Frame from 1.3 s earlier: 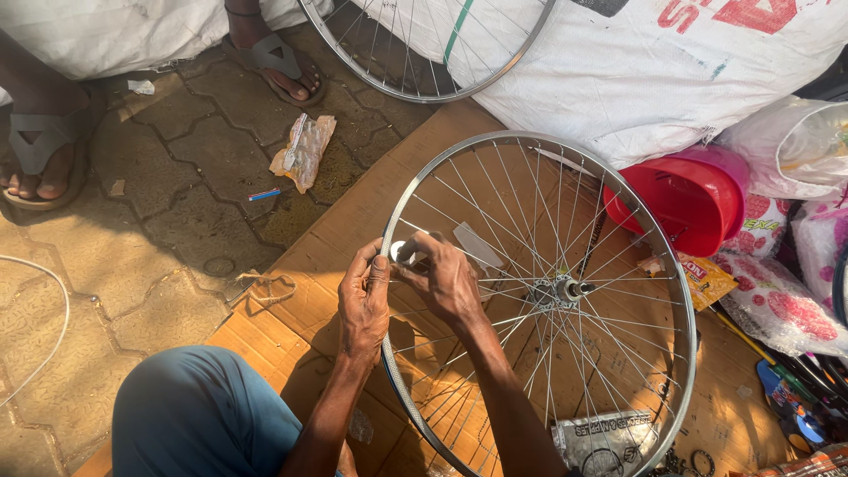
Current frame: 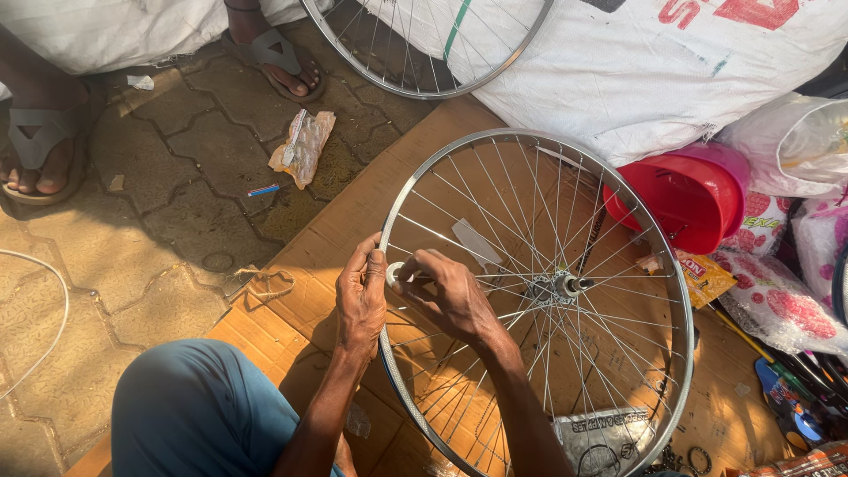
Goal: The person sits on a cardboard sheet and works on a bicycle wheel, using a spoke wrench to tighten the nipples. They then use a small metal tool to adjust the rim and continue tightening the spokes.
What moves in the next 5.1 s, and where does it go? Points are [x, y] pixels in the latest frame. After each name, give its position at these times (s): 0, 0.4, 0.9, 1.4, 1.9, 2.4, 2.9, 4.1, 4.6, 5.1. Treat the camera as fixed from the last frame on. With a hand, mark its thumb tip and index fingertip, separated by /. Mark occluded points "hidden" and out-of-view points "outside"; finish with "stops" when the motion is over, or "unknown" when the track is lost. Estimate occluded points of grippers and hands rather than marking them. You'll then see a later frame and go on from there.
small round metal spoke wrench: [398, 276] [397, 275] [395, 274] [398, 276] [401, 268] [414, 261] [394, 254] [397, 251] [397, 255] [409, 248]
left hand: [378, 252]/[387, 238] [376, 252]/[385, 239] [377, 251]/[387, 239] [377, 251]/[385, 238] [379, 251]/[386, 239] [375, 256]/[385, 250] [372, 252]/[385, 243] [369, 253]/[385, 245] [368, 251]/[377, 255] [368, 253]/[385, 255]
right hand: [396, 286]/[408, 271] [396, 287]/[407, 271] [393, 299]/[402, 284] [400, 281]/[408, 277] [393, 286]/[405, 272] [409, 270]/[413, 241] [392, 265]/[404, 251] [389, 267]/[404, 246] [390, 272]/[404, 257] [392, 253]/[409, 251]

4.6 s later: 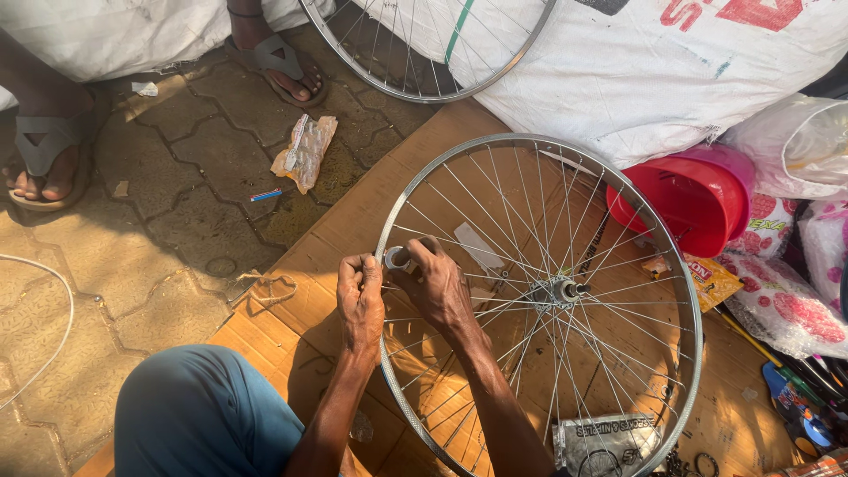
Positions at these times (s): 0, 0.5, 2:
right hand: [391, 276]/[404, 261] [393, 258]/[410, 255] [394, 269]/[412, 253]

